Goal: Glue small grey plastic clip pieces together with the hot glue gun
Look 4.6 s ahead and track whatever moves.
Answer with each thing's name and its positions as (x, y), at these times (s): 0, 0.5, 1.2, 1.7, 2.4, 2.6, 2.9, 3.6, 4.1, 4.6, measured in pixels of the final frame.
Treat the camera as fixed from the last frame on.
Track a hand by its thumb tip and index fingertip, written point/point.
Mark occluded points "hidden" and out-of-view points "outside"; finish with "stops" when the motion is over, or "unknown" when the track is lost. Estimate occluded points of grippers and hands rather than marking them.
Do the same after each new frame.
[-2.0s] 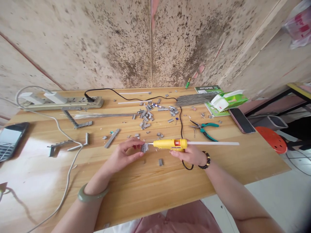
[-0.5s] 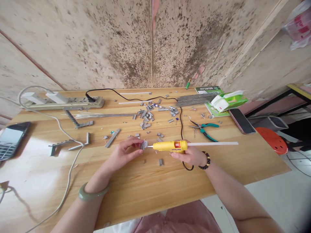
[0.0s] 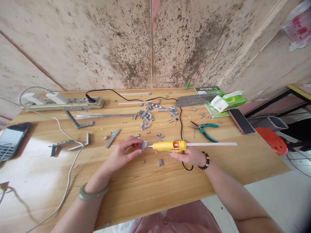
yellow hot glue gun: (170, 146) (171, 145) (173, 140) (178, 148) (187, 154) stops
small grey clip piece: (159, 140) (159, 140) (159, 140) (159, 140) (159, 140) (159, 140) (153, 144) stops
right hand: (170, 154)/(173, 157) (170, 154)/(174, 156) (171, 146)/(171, 149) (183, 149)/(181, 142) (167, 143)/(160, 140) (161, 141)/(151, 134) (155, 146)/(146, 135) (153, 147)/(142, 137) stops

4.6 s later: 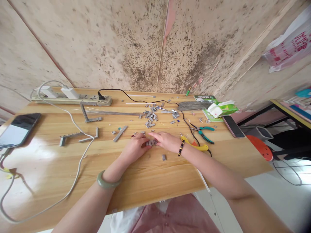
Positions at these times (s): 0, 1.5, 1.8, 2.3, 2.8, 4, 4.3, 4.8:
small grey clip piece: hidden hidden hidden (175, 114) (174, 114) (166, 140) (157, 147) (154, 148)
right hand: (156, 144)/(148, 134) (155, 145)/(146, 135) (155, 145)/(146, 134) (167, 127)/(163, 124) (176, 118)/(174, 118) (168, 139)/(167, 140) (159, 146)/(157, 145) (154, 150)/(155, 153)

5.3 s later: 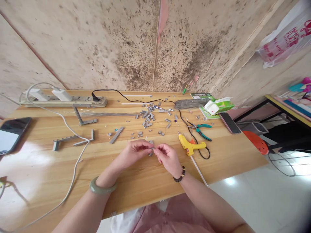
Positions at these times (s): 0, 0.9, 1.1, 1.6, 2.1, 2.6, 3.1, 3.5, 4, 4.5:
left hand: (152, 151)/(154, 149) (154, 152)/(154, 149) (154, 153)/(155, 149) (155, 151)/(156, 149) (153, 147)/(154, 144) (155, 147)/(154, 144) (154, 147)/(155, 148) (154, 146)/(154, 147) (154, 148)/(156, 148) (152, 144)/(154, 145)

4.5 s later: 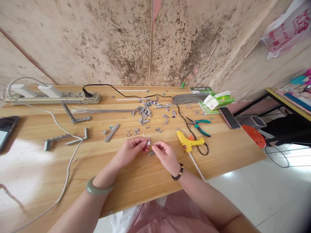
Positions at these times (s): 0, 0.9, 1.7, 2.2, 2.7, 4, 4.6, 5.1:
left hand: (148, 142)/(150, 142) (148, 146)/(153, 143) (150, 152)/(156, 146) (150, 151)/(156, 146) (151, 152)/(156, 148) (152, 152)/(157, 147) (147, 143)/(151, 141) (148, 144)/(151, 144)
right hand: (153, 147)/(153, 150) (153, 146)/(149, 146) (153, 150)/(153, 156) (153, 149)/(152, 156) (153, 151)/(153, 157) (153, 149)/(154, 157) (154, 143)/(151, 149) (154, 144)/(153, 151)

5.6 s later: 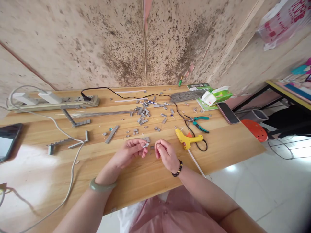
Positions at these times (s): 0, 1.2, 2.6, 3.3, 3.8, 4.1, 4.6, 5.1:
yellow hot glue gun: (184, 138) (184, 138) (175, 137) (169, 139) stops
small grey clip piece: (145, 145) (147, 141) (155, 154) stops
left hand: (145, 145)/(147, 146) (146, 143)/(147, 140) (150, 149)/(153, 149) (142, 140)/(143, 138) stops
right hand: (157, 144)/(157, 152) (153, 147)/(153, 137) (176, 140)/(174, 137) (168, 143)/(170, 144) (166, 144)/(170, 146) stops

